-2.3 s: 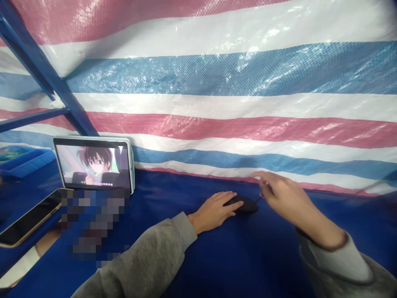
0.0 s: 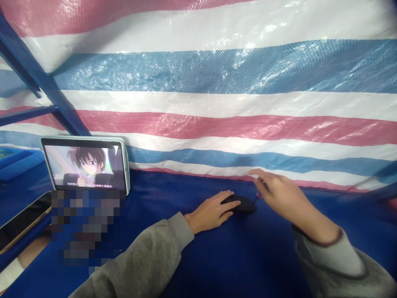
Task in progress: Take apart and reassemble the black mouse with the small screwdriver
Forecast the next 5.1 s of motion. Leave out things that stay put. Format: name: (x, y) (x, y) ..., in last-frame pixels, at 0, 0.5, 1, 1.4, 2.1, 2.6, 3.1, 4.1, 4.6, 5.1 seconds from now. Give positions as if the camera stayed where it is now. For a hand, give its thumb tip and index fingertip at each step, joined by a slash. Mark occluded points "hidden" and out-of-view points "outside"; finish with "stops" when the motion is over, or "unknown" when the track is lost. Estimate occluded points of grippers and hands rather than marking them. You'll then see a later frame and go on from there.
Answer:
small screwdriver with red and clear handle: (259, 194) (268, 190) (267, 197) (262, 190) (261, 188) (262, 189) (261, 189) (266, 185) (260, 187) (261, 188)
right hand: (258, 181)/(249, 174) (268, 183)/(273, 173) (268, 194)/(278, 179) (262, 184)/(264, 178) (261, 179)/(253, 173) (261, 180)/(254, 178) (259, 178)/(256, 175) (269, 175)/(264, 169) (260, 180)/(254, 177) (263, 180)/(255, 177)

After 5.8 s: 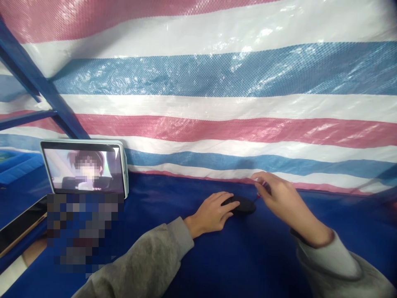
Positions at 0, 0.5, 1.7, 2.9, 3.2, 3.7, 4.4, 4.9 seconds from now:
small screwdriver with red and clear handle: (260, 193) (261, 192) (243, 225) (236, 224) stops
black mouse top shell: (241, 210) (241, 210) (237, 203) (234, 201) (234, 202) (235, 200) (236, 192) (235, 192)
left hand: (232, 213)/(240, 204) (231, 213)/(239, 204) (229, 207)/(236, 194) (232, 211)/(232, 192) (231, 213)/(231, 192) (231, 214)/(232, 191) (226, 198)/(224, 180) (227, 205)/(226, 197)
right hand: (258, 183)/(252, 180) (260, 182)/(254, 180) (246, 225)/(239, 223) (236, 207)/(235, 195) (236, 209)/(234, 194) (238, 208)/(237, 193) (247, 196)/(245, 186) (244, 197)/(239, 189)

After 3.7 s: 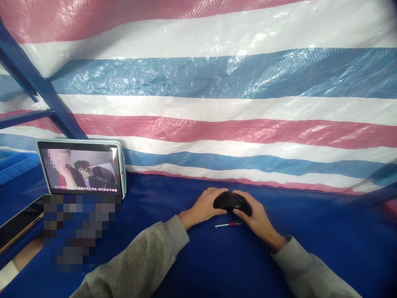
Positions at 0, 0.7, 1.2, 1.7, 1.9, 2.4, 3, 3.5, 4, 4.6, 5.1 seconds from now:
black mouse top shell: (232, 200) (233, 192) (232, 192) (233, 191) stops
green and brown circuit board: hidden (228, 205) (228, 206) (229, 201) (230, 197) stops
left hand: (228, 214)/(229, 191) (223, 198)/(222, 180) (224, 205)/(223, 197) (227, 203)/(227, 197) (228, 201)/(228, 192) (228, 204)/(229, 193) (224, 202)/(229, 190) (225, 201)/(229, 189) (224, 202)/(232, 194) (228, 204)/(230, 189) (226, 201)/(228, 189)
right hand: (235, 208)/(234, 193) (243, 196)/(242, 186) (241, 197)/(236, 189) (244, 197)/(240, 192) (246, 201)/(242, 192) (237, 205)/(237, 191) (238, 203)/(239, 192) (238, 203)/(239, 190) (242, 204)/(238, 195) (240, 204)/(238, 210) (237, 205)/(240, 190)

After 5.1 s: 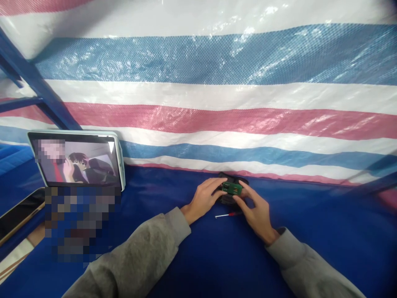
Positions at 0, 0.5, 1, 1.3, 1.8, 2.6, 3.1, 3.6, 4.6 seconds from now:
green and brown circuit board: (232, 188) (231, 189) (232, 188) (232, 189) (231, 191) (234, 192) (231, 197) stops
left hand: (226, 192)/(228, 181) (227, 193)/(227, 182) (228, 193)/(229, 181) (229, 196)/(229, 184) (225, 193)/(229, 182) (228, 197)/(229, 186) (225, 196)/(226, 192) stops
right hand: (237, 196)/(240, 181) (238, 196)/(238, 183) (237, 196)/(239, 184) (237, 196)/(238, 185) (241, 194)/(236, 191) (240, 196)/(239, 204) (246, 192)/(241, 199) (245, 193)/(240, 200) (244, 190)/(242, 184)

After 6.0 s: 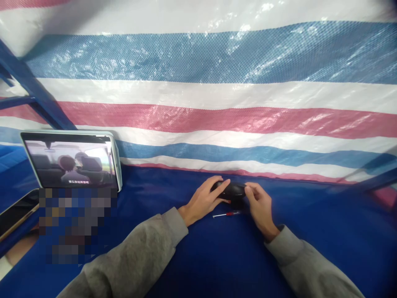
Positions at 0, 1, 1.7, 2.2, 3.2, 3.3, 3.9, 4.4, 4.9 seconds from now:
small screwdriver with red and clear handle: (230, 214) (230, 214) (230, 214) (230, 214) (230, 214) (230, 214) (230, 214) (229, 213) (237, 184)
black mouse base: (230, 198) (229, 200) (228, 200) (228, 199) (229, 191) (229, 188) (227, 192) stops
left hand: (226, 199)/(230, 181) (224, 208)/(225, 177) (223, 207)/(225, 179) (224, 206)/(226, 181) (223, 191)/(221, 179) (223, 191)/(222, 179) (227, 202)/(231, 189) (225, 195)/(228, 186) (220, 190)/(223, 189)
right hand: (246, 187)/(244, 187) (232, 202)/(227, 188) (230, 202)/(224, 190) (230, 203)/(224, 190) (235, 196)/(232, 183) (235, 195)/(233, 183) (240, 196)/(240, 198) (244, 212)/(240, 211) (246, 183)/(246, 186)

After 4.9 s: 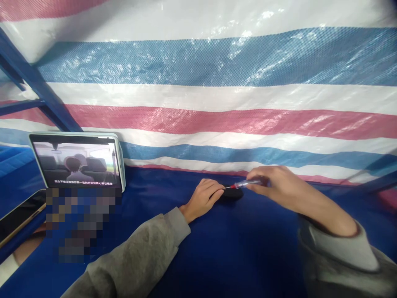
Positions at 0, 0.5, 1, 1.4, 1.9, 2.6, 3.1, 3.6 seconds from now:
small screwdriver with red and clear handle: (239, 185) (241, 183) (240, 183) (239, 183) (237, 183) (235, 180) (247, 170) (246, 173)
left hand: (223, 191)/(226, 190) (225, 192)/(224, 191) (224, 192)/(224, 193) (224, 192)/(225, 190) (223, 192)/(224, 191) (226, 194)/(225, 185) (224, 199)/(230, 188) (223, 198)/(229, 187)
right hand: (248, 184)/(248, 186) (249, 182)/(247, 182) (248, 182)/(247, 183) (248, 182)/(246, 183) (241, 183)/(238, 182) (240, 180)/(239, 179) (248, 168)/(251, 169) (247, 171)/(249, 174)

